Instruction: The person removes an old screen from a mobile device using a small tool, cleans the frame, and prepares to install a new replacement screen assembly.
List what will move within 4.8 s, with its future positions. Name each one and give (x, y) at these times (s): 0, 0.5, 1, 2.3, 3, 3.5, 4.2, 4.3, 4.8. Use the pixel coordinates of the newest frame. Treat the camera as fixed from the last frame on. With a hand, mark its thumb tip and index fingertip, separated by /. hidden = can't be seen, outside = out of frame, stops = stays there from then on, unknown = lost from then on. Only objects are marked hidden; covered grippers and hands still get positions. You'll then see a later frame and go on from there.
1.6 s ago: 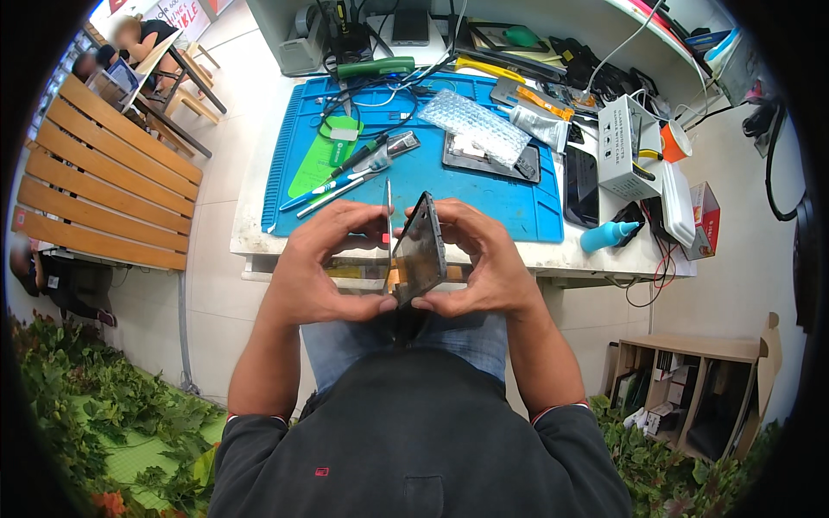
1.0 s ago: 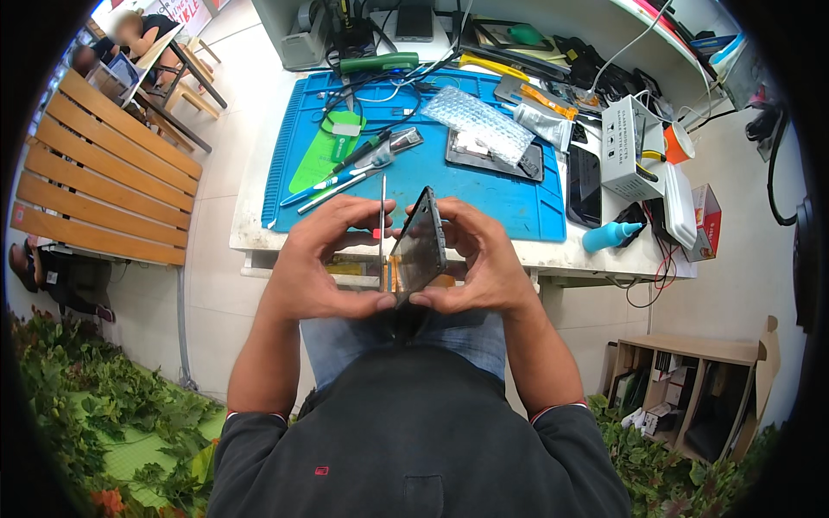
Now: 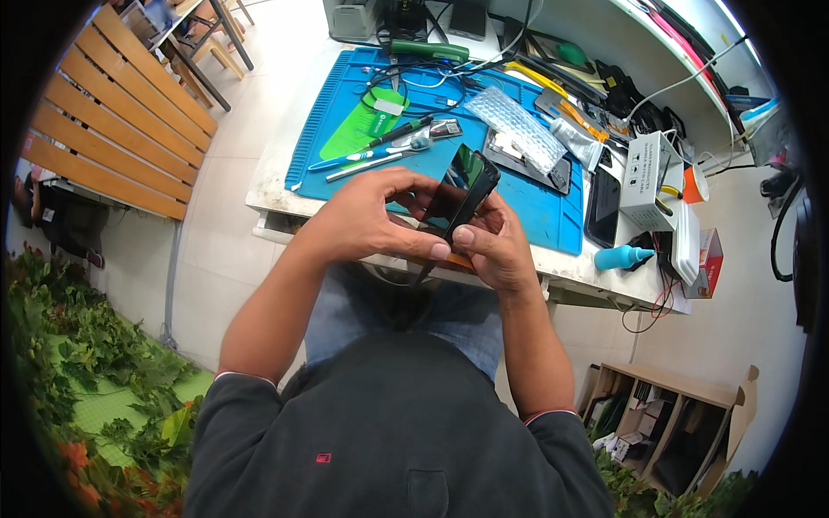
black phone screen panel: (452, 194) (454, 202) (460, 161) (459, 159) (459, 163) (456, 167) (449, 176) (448, 160) (452, 131)
open phone body with orange flex cable: (475, 198) (474, 198) (466, 165) (461, 162) (461, 163) (458, 167) (449, 176) (448, 160) (452, 134)
left hand: (444, 253)/(444, 194) (440, 251)/(443, 196) (463, 213)/(449, 144) (462, 196)/(437, 134) (450, 150)/(445, 110) (452, 117)/(460, 122) (457, 94)/(453, 98) (449, 79)/(445, 84) (432, 73)/(424, 83)
right hand: (456, 233)/(447, 185) (454, 229)/(449, 183) (497, 187)/(487, 141) (506, 168)/(503, 161) (499, 173)/(502, 165) (494, 173)/(497, 168) (530, 125)/(502, 138) (534, 131)/(490, 161) (488, 168)/(479, 200)

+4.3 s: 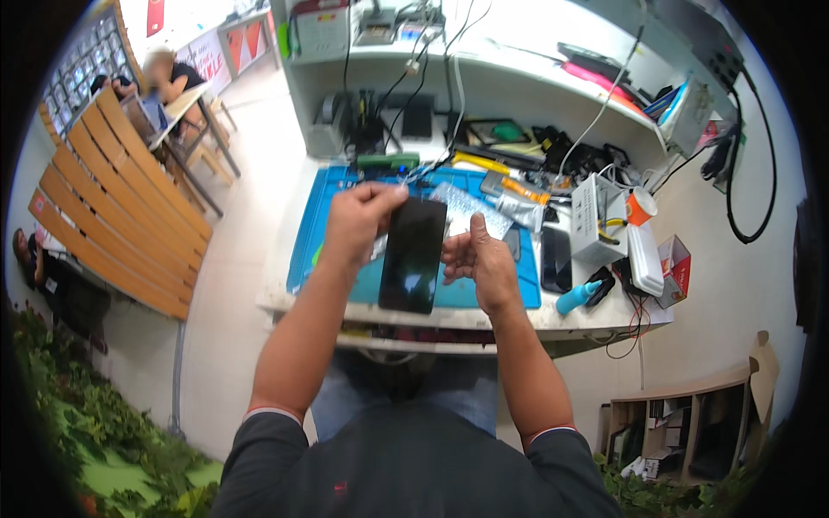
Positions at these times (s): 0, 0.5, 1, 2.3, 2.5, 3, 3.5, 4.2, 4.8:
black phone screen panel: (413, 255) (413, 231) (426, 230) (426, 229) (427, 231) (426, 229) (425, 232) hidden hidden
open phone body with orange flex cable: (413, 255) (413, 233) (426, 232) (425, 233) (425, 235) (424, 233) (423, 235) (439, 237) (412, 306)
left hand: (403, 190)/(402, 194) (393, 184)/(388, 193) (409, 219)/(401, 207) (414, 216)/(408, 216) (415, 217)/(409, 217) (411, 215)/(403, 216) (409, 216)/(407, 214) (422, 205)/(388, 167) (411, 292)/(420, 276)
right hand: (474, 218)/(447, 250) (443, 256)/(441, 282) (453, 245)/(453, 271) (436, 259)/(442, 251) (436, 258)/(442, 252) (440, 260)/(446, 251) (439, 262)/(446, 253) (457, 246)/(446, 237) (446, 268)/(418, 288)

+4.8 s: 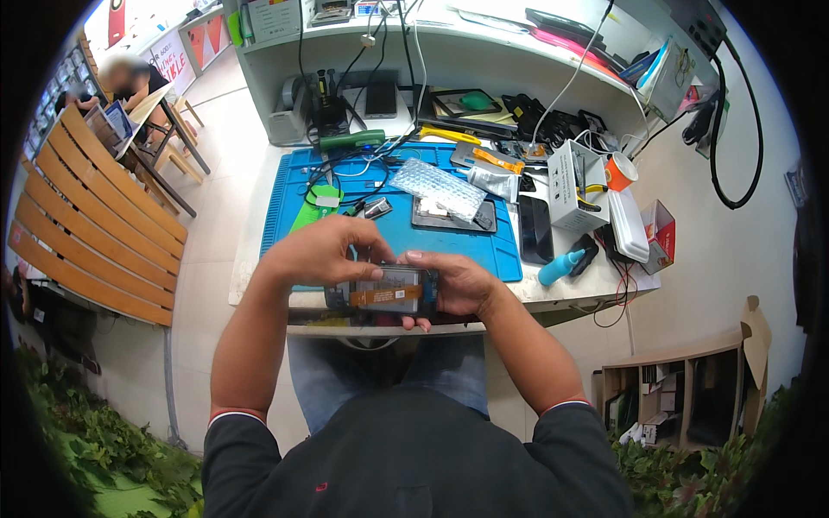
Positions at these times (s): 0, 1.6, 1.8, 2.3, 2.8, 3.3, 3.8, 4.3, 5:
open phone body with orange flex cable: (385, 290) (406, 297) (407, 299) (410, 301) (407, 302) (411, 304) stops
left hand: (382, 276)/(390, 258) (394, 255)/(390, 245) (395, 258)/(392, 243) (394, 257)/(389, 242) (394, 258)/(388, 246) (390, 267)/(387, 252) (399, 276)/(396, 261) (399, 276)/(393, 262) (385, 274)/(385, 258)
right hand: (417, 247)/(390, 271) (401, 272)/(406, 260) (403, 270)/(408, 260) (402, 273)/(407, 258) (401, 272)/(407, 265) (402, 271)/(407, 266) (404, 276)/(410, 268) (407, 276)/(414, 270) (403, 283)/(400, 254)

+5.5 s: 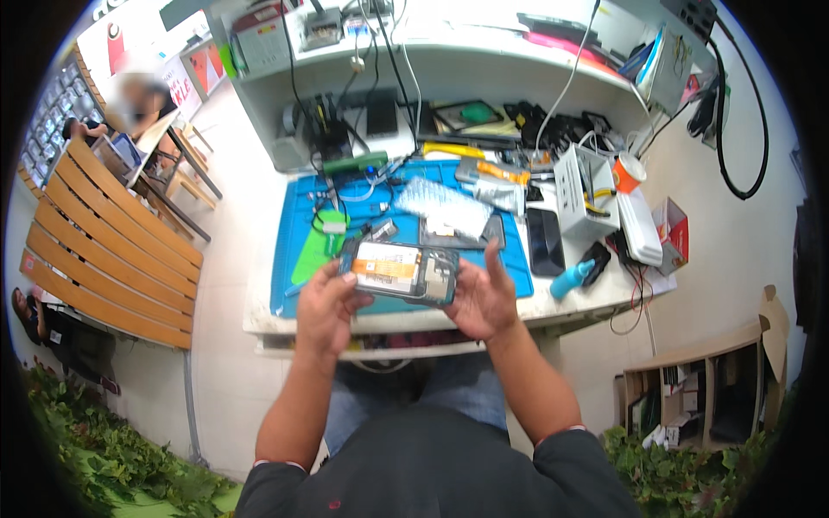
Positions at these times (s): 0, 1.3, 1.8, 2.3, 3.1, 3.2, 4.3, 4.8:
open phone body with orange flex cable: (400, 271) (402, 287) (405, 294) (400, 299) (403, 301) stops
left hand: (349, 276)/(349, 259) (400, 320)/(388, 268) (396, 298)/(386, 254) (404, 284)/(396, 250) (403, 287)/(401, 253) stops
right hand: (493, 240)/(424, 250) (421, 284)/(418, 249) (410, 295)/(415, 254) (406, 299)/(408, 257) (411, 288)/(411, 265) (410, 287)/(412, 266) (415, 287)/(415, 270) (410, 291)/(411, 277)

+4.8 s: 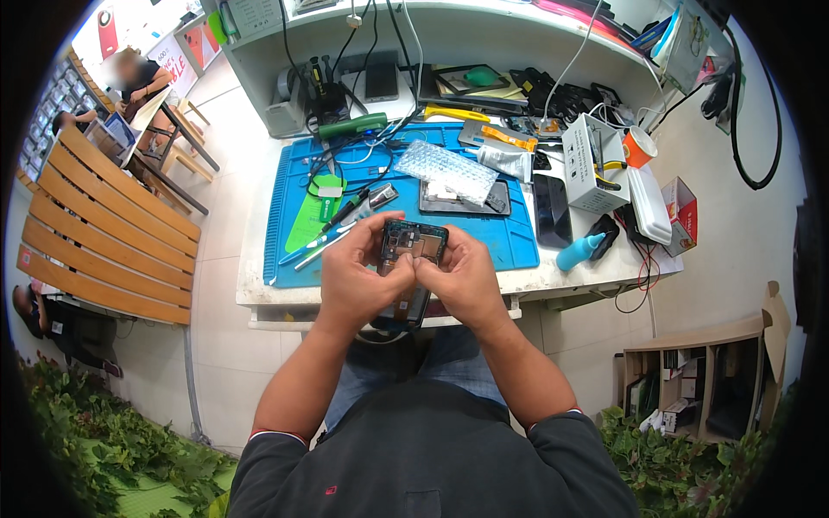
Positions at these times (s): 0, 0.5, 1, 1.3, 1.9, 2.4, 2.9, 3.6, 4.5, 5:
open phone body with orange flex cable: (408, 272) (407, 278) (411, 277) (413, 278) (413, 279) (413, 279) (415, 277) (408, 287) stops
right hand: (411, 258)/(411, 243) (421, 259)/(414, 243) (423, 259)/(413, 244) (423, 259)/(413, 243) (421, 260)/(414, 243) (420, 259)/(414, 245) (421, 259)/(413, 245) (416, 264)/(408, 251) (421, 277)/(411, 258) (422, 275)/(415, 253)

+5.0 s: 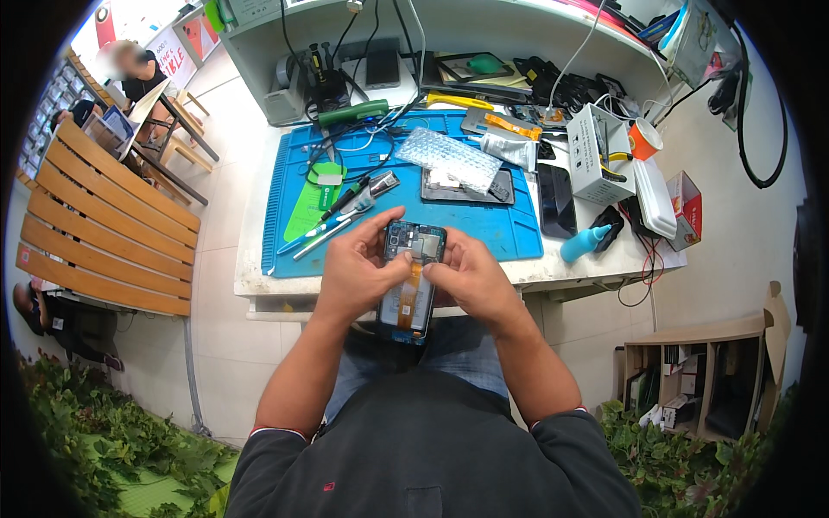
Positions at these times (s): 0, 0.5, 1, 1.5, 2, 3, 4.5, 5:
open phone body with orange flex cable: (411, 281) (427, 306) (447, 210) (433, 234) (428, 247) (418, 264) (412, 277) (414, 276)
left hand: (408, 256)/(402, 210) (395, 264)/(400, 226) (391, 231)/(388, 221) (398, 288)/(418, 268) (403, 299)/(416, 277) (394, 307)/(412, 289) (391, 314)/(413, 298) (399, 319)/(411, 299)
right hand: (423, 265)/(416, 242) (415, 277)/(398, 254) (514, 221)/(434, 179) (469, 193)/(410, 199) (455, 201)/(400, 220) (437, 216)/(385, 236) (426, 229)/(378, 254) (430, 228)/(380, 252)

